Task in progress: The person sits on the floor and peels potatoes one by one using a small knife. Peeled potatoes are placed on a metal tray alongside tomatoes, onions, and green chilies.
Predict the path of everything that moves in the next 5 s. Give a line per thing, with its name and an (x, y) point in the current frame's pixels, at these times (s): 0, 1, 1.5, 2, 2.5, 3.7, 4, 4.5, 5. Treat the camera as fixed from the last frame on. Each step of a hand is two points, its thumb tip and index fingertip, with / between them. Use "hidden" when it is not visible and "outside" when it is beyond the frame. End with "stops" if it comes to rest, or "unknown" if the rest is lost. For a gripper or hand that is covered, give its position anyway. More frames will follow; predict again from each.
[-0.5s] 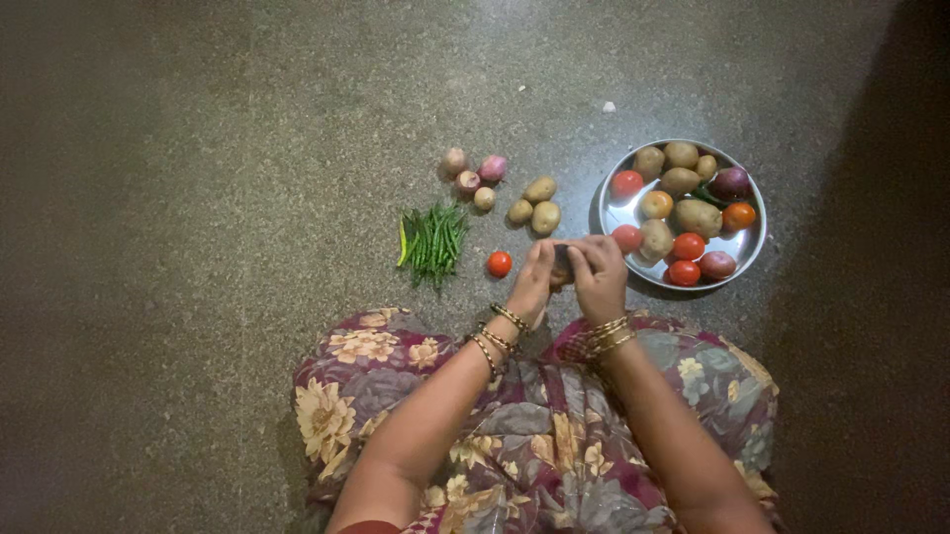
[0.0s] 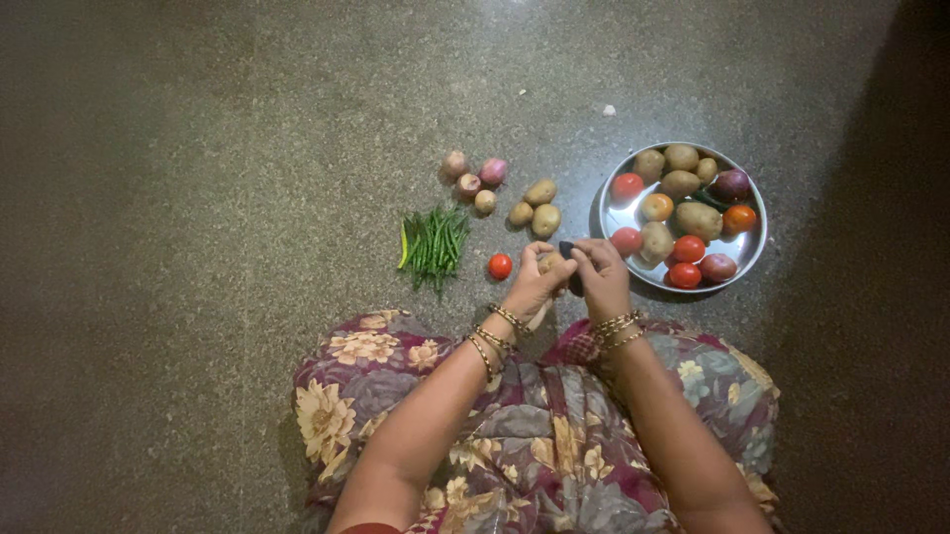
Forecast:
right hand: (576, 253)/(572, 248) (578, 255)/(572, 248) (578, 255)/(571, 250) (591, 267)/(592, 242) (620, 312)/(616, 277) (616, 292)/(610, 262) (628, 302)/(624, 274) (578, 278)/(575, 245) (587, 258)/(584, 245)

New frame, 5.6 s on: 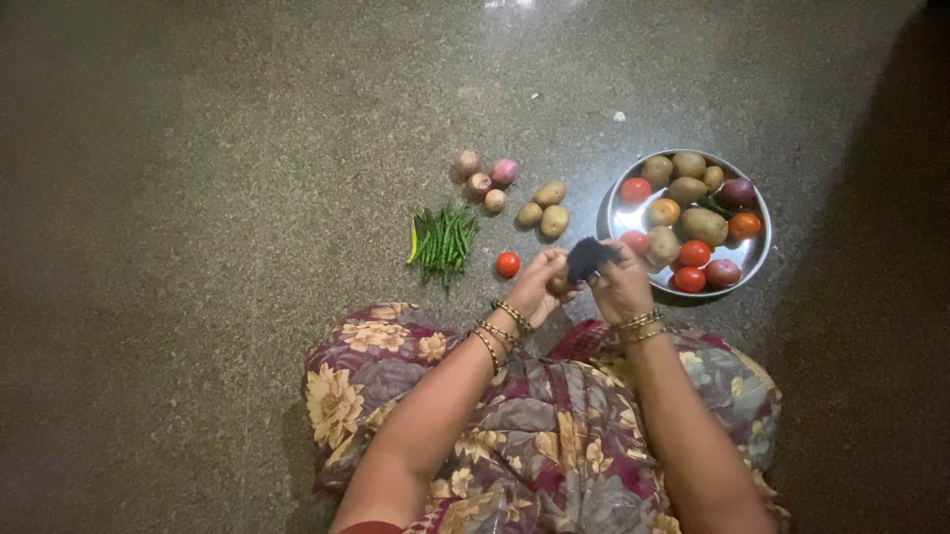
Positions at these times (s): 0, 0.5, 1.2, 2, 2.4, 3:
small dark cloth: (588, 260) (577, 258) (566, 264) (564, 261) (574, 265) (574, 260)
left hand: (561, 259)/(563, 257) (564, 265)/(557, 246) (560, 264)/(549, 250) (557, 261)/(554, 249) (541, 248)/(558, 252) (541, 246)/(565, 247)
right hand: (600, 255)/(602, 242) (603, 245)/(590, 238) (584, 260)/(584, 246) (561, 280)/(567, 255) (576, 270)/(579, 263) (576, 264)/(572, 247)

